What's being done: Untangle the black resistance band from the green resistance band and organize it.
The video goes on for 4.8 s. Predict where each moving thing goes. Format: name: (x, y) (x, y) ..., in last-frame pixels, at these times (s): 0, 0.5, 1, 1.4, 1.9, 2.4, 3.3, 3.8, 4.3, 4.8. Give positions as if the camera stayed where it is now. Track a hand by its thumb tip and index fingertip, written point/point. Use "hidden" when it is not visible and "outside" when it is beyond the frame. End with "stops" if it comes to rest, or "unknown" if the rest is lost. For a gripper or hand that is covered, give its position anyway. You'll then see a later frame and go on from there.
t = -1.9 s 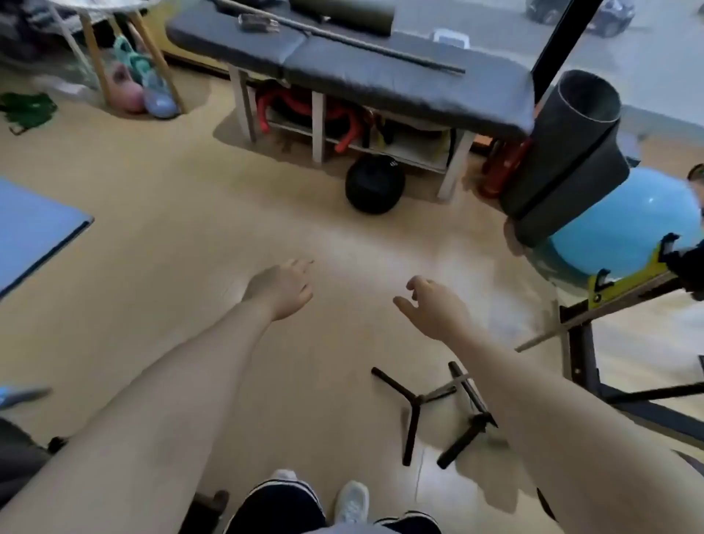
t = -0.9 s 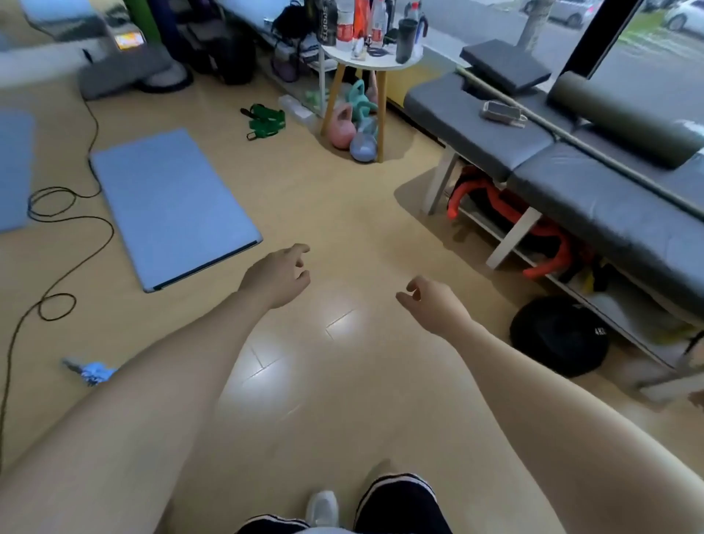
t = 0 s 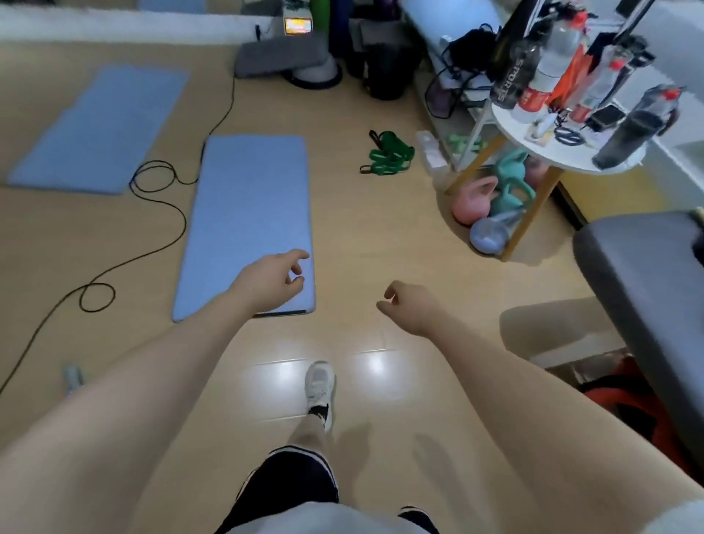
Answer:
green resistance band: (392, 154) (392, 154) (392, 154) (392, 154) (392, 154) (392, 154) (392, 154) (392, 154) (392, 145) (385, 133)
left hand: (300, 275)/(308, 254) (342, 131)/(348, 124) (351, 61)/(351, 59) (312, 35)/(311, 35) outside outside (392, 55)/(395, 62) (390, 128)/(395, 131) (384, 124)/(389, 127) (383, 116)/(384, 117)
right hand: (380, 300)/(388, 296) (408, 145)/(415, 149) (408, 67)/(411, 76) (361, 30)/(364, 39) (389, 3)/(394, 10) outside (386, 69)/(386, 77) (385, 135)/(389, 137) (385, 123)/(385, 126) (378, 108)/(380, 112)

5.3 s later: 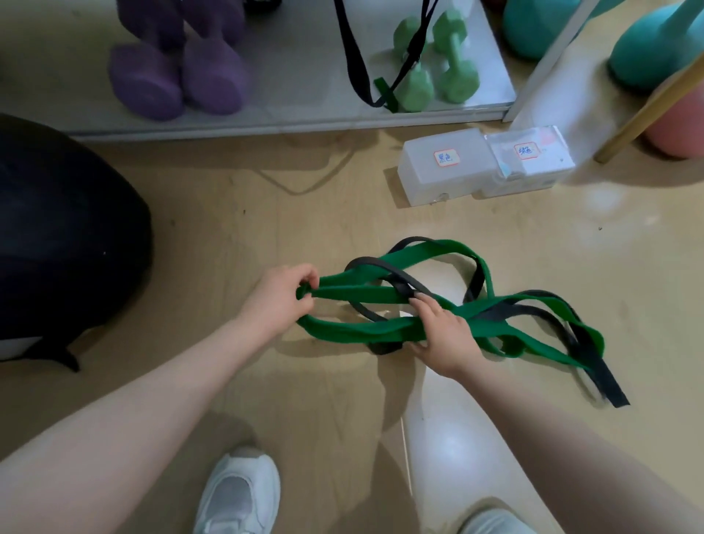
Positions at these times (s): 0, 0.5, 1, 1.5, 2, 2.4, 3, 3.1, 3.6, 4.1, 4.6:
green resistance band: (412, 319) (401, 362) (394, 359) (362, 287) (367, 369) (358, 371) (392, 315) (284, 246) (313, 351) (343, 342) (352, 338)
black resistance band: (484, 314) (366, 303) (367, 303) (400, 308) (394, 302) (396, 312) (396, 261) (402, 247) (435, 269) (449, 256) (454, 257)
left hand: (311, 293)/(318, 289) (307, 313)/(299, 291) (317, 306)/(326, 296) (237, 265)/(242, 257) (311, 284)/(311, 263) (333, 267)/(339, 259) (287, 160)/(303, 152) (267, 102)/(286, 90) (246, 133)/(262, 111) (360, 260)/(365, 237) (398, 260)/(398, 238)
right hand: (402, 339)/(408, 293) (373, 291)/(375, 281) (367, 262)/(369, 258) (438, 240)/(437, 244) (411, 253)/(418, 236) (377, 261)/(377, 262) (475, 188)/(470, 171) (499, 144)/(502, 110) (542, 198)/(557, 169) (455, 265)/(449, 247) (432, 272)/(430, 259)

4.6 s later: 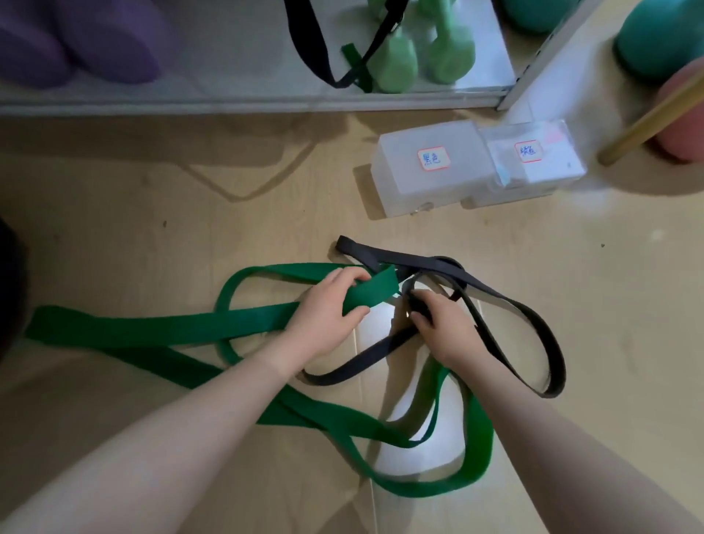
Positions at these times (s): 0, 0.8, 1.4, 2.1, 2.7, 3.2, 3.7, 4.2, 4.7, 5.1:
green resistance band: (308, 407) (261, 454) (286, 426) (307, 414) (327, 483) (315, 424) (289, 407) (330, 448) outside (341, 371)
black resistance band: (440, 288) (432, 374) (449, 362) (443, 345) (450, 400) (496, 358) (510, 344) (455, 384) outside (510, 383)
left hand: (370, 301)/(370, 270) (254, 278)/(254, 251) (281, 364)/(297, 317) (282, 433)/(297, 415) (299, 465)/(336, 428) (243, 421)/(252, 405) (395, 393)/(389, 357) (363, 373)/(377, 342) (445, 366)/(577, 321) (219, 362)/(265, 329)
right hand: (413, 309)/(410, 289) (411, 444)/(452, 470) (389, 383)/(381, 370) (372, 362)/(347, 343) (487, 321)/(476, 316) (540, 393)/(544, 388) (427, 343)/(399, 314) (425, 337)/(421, 340) unknown

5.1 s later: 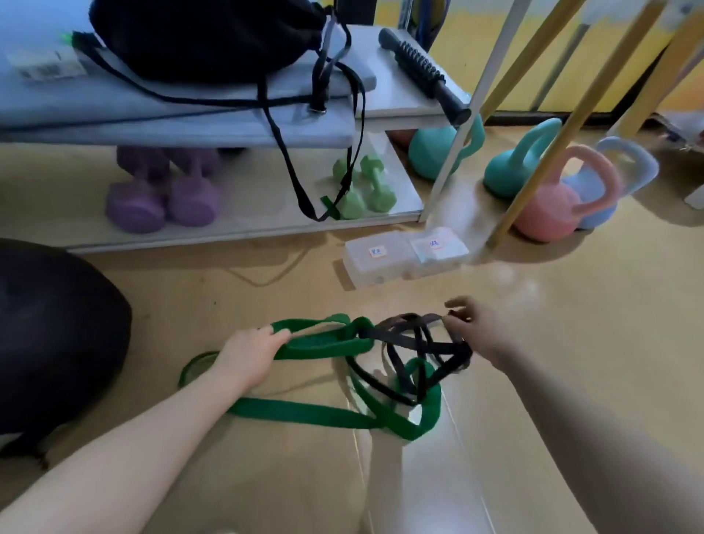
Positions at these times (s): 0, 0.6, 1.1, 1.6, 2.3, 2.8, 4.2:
green resistance band: (330, 348) (301, 405) (311, 392) (321, 322) (299, 353) (295, 367) (325, 340)
black resistance band: (416, 347) (411, 329) (412, 334) (394, 334) (379, 322) (381, 317) (433, 354)
left hand: (272, 342)/(291, 330) (337, 350)/(336, 329) (353, 334)/(355, 337) (322, 275)/(330, 279) (271, 318)/(263, 315) (311, 332)/(306, 317) (298, 360)/(317, 355)
right hand: (444, 317)/(445, 303) (354, 352)/(353, 341) (380, 351)/(377, 348) (409, 311)/(411, 305) (441, 355)/(437, 352) (321, 309)/(320, 298) (467, 351)/(462, 363)

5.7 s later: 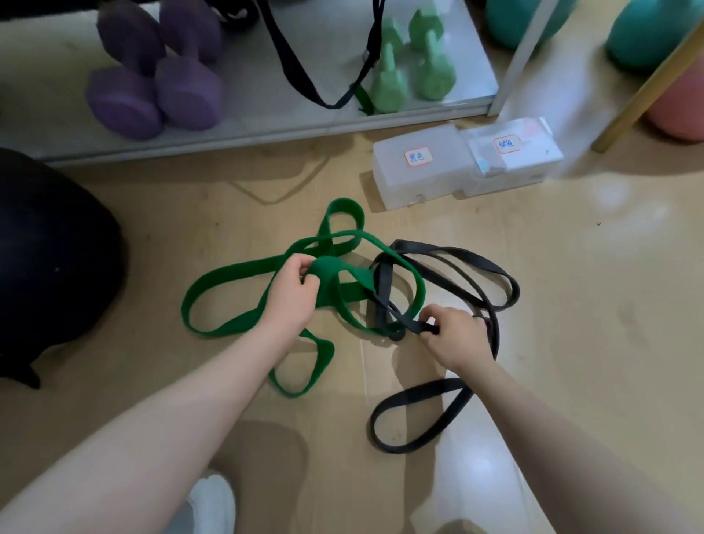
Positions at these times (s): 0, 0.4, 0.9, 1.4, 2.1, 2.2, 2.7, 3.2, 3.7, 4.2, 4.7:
green resistance band: (324, 284) (309, 293) (287, 289) (295, 275) (321, 303) (323, 304) (324, 320) (316, 269) (311, 306) (320, 311) (306, 304)
black resistance band: (429, 322) (414, 345) (450, 323) (445, 332) (419, 318) (421, 326) (412, 348) (421, 341) (418, 349) (407, 335) (447, 324)
left hand: (312, 271)/(320, 257) (265, 274)/(274, 260) (340, 298)/(350, 270) (347, 289)/(366, 282) (309, 271)/(319, 263) (306, 288)/(319, 272) (365, 259)/(373, 237) (372, 277)/(372, 272) (372, 276)/(377, 288) (322, 276)/(318, 268) (360, 290)/(352, 246)
right hand: (421, 325)/(418, 316) (420, 370)/(407, 368) (393, 326)/(387, 294) (384, 339)/(381, 339) (410, 394)/(398, 389) (403, 396)/(389, 387) (387, 289)/(395, 273) (401, 266)/(409, 267) (371, 295)/(367, 293) (404, 297)/(402, 285) (561, 305)/(562, 308)

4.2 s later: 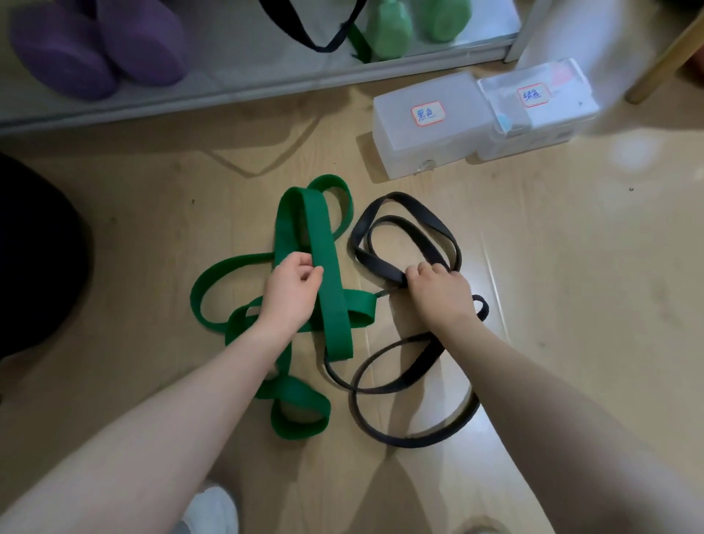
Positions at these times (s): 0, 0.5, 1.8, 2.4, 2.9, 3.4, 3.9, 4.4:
green resistance band: (319, 303) (303, 297) (295, 310) (297, 310) (273, 293) (314, 7) (311, 210) outside
black resistance band: (418, 325) (463, 311) (472, 340) (469, 337) stops
left hand: (320, 263)/(314, 253) (366, 279)/(355, 227) (324, 238)/(320, 238) (294, 240)/(303, 250) (265, 211)/(286, 214) outside (240, 219)/(239, 236) outside
right hand: (414, 282)/(411, 268) (598, 290)/(597, 292) (497, 338)/(500, 310) (386, 310)/(380, 304) (319, 273)/(321, 231) outside (383, 199)/(377, 186) outside

